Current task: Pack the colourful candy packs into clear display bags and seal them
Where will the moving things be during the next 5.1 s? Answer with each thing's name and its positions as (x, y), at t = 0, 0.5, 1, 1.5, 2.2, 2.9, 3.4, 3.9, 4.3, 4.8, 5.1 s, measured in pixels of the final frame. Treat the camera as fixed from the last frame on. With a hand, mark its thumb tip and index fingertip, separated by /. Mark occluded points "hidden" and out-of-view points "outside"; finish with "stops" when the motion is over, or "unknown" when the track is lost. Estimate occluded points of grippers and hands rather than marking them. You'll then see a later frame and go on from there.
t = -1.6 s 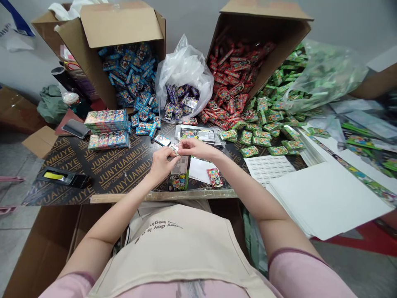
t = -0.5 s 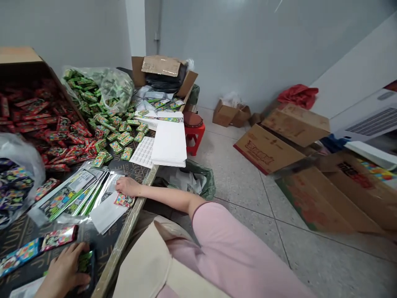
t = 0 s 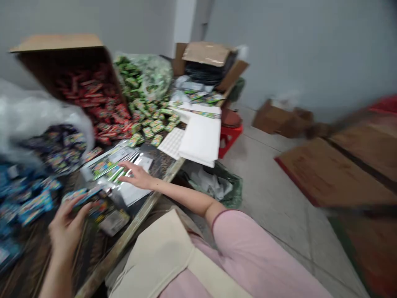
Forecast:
clear printed display bag of candy: (102, 210) (92, 223) (85, 234) (83, 234) (88, 230) outside outside stops
small white sticker sheet: (133, 191) (133, 191) (133, 191) (133, 191) (133, 191) (122, 190) (86, 207) (91, 210) (80, 209) (93, 217) (101, 224)
left hand: (83, 213)/(78, 198) (74, 213)/(79, 213) (80, 226)/(86, 221) (74, 225)/(75, 229) (85, 232)/(84, 226) (19, 258)/outside (81, 221)/(75, 213) (74, 223)/(80, 227) (80, 224)/(60, 218) (81, 221)/(81, 224) (85, 229)/(84, 231)
right hand: (118, 179)/(117, 168) (86, 202)/(87, 193) (95, 213)/(86, 217) (63, 228)/(79, 219) (85, 189)/(90, 186) (125, 182)/(124, 183) (101, 208)/(93, 194) (102, 194)/(98, 190) (98, 208)/(96, 200) (100, 204)/(104, 203) (102, 208)/(110, 206)

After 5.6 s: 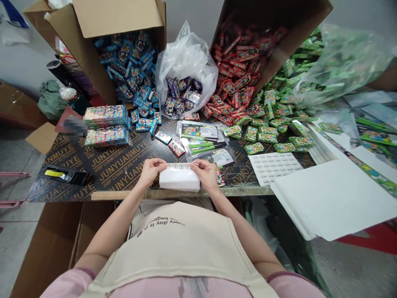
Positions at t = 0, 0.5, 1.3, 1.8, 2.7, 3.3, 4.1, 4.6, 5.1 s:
small white sticker sheet: (179, 177) (182, 177) (180, 166) (225, 174) (219, 172) stops
flat red picture card pack: (220, 177) (220, 177) (210, 166) (235, 169) (231, 173) stops
clear display bag with green printed card: hidden hidden (223, 157) (223, 157) (179, 165) (156, 159) (152, 177) (160, 181) (163, 175)
left hand: (168, 165)/(166, 166) (173, 171)/(170, 170) (164, 161)/(161, 162) (215, 161)/(215, 165) (166, 173)/(168, 173) (148, 156)/(159, 149) (164, 170)/(172, 161) (170, 165)/(173, 164) (163, 156)/(158, 168)
right hand: (189, 165)/(190, 166) (187, 169)/(188, 173) (211, 174)/(215, 160) (230, 170)/(238, 158) (180, 171)/(182, 155) (164, 145)/(169, 142) (162, 168)/(168, 162) (168, 155)/(173, 141) (168, 161)/(169, 158)

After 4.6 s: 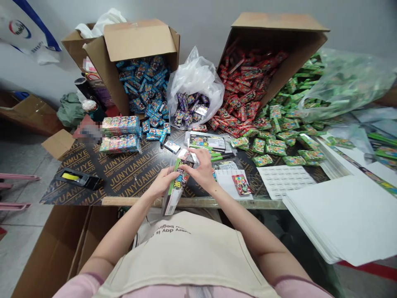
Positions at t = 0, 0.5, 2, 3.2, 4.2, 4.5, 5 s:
clear display bag with green printed card: (176, 187) (178, 181) (189, 179) (162, 168) (156, 175) stops
blue candy pack: (172, 147) (172, 147) (172, 147) (172, 146) (182, 173) (183, 175) (183, 177)
left hand: (182, 173)/(185, 172) (175, 164)/(169, 175) (187, 172)/(188, 169) (144, 159)/(144, 160) (170, 183)/(171, 156) (171, 186)/(170, 156) (170, 187)/(175, 160)
right hand: (180, 164)/(185, 151) (181, 169)/(181, 166) (196, 169)/(194, 168) (176, 147)/(171, 137) (181, 184)/(180, 164) stops

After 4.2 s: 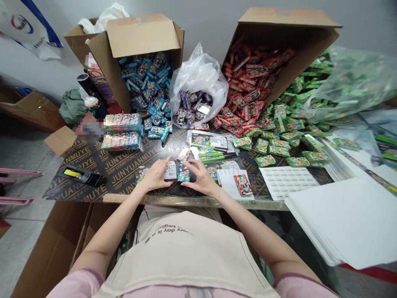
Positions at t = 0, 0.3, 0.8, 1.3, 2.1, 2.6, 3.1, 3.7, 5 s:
clear display bag with green printed card: (158, 173) (159, 174) (159, 175) (162, 178) (158, 170) (158, 168) (162, 177) (160, 179) (167, 174)
purple candy pack: hidden hidden hidden hidden hidden hidden (183, 148) (175, 164) (185, 172)
left hand: (171, 181)/(172, 155) (172, 184)/(172, 154) (171, 186)/(177, 159) (171, 188)/(175, 162) (174, 174)/(171, 154) (173, 174)/(172, 154) (180, 184)/(179, 163) (175, 160)/(176, 161) (172, 184)/(168, 156)
right hand: (183, 183)/(182, 163) (184, 185)/(182, 166) (182, 186)/(182, 165) (182, 188)/(182, 169) (179, 120)/(189, 110) unknown

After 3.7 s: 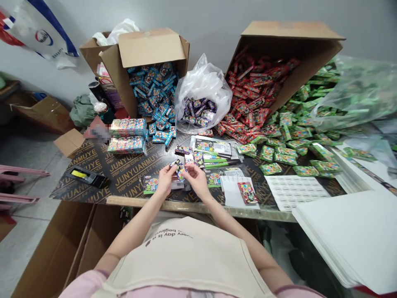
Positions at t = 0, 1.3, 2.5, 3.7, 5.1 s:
clear display bag with green printed card: (163, 183) (170, 178) (170, 177) (172, 183) (166, 185)
red candy pack: (189, 159) (189, 159) (197, 169) hidden hidden
purple candy pack: (178, 169) (187, 177) hidden hidden hidden
green candy pack: (247, 149) (247, 149) (247, 149) (249, 148) (191, 181)
left hand: (178, 165)/(179, 166) (174, 189)/(171, 161) (176, 186)/(182, 163) (181, 188)/(190, 166) (181, 192)/(185, 161)
right hand: (184, 171)/(186, 163) (187, 186)/(195, 165) (195, 179)/(201, 158) (243, 150)/(260, 139) (190, 190)/(192, 160)

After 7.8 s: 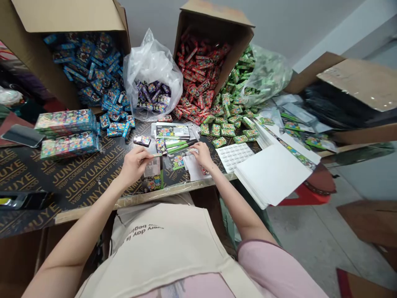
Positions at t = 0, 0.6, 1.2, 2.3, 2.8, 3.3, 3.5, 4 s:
clear display bag with green printed card: (153, 172) (152, 171) (148, 172) (154, 160) (155, 169) stops
left hand: (151, 157)/(154, 161) (147, 157)/(151, 158) (148, 158)/(144, 159) (149, 168)/(140, 154) (150, 157)/(153, 155) (154, 158)/(157, 156) stops
right hand: (189, 151)/(187, 149) (186, 150)/(188, 152) (143, 154)/(150, 154) (158, 149)/(161, 135) (188, 150)/(187, 150) (183, 161)/(182, 159) stops

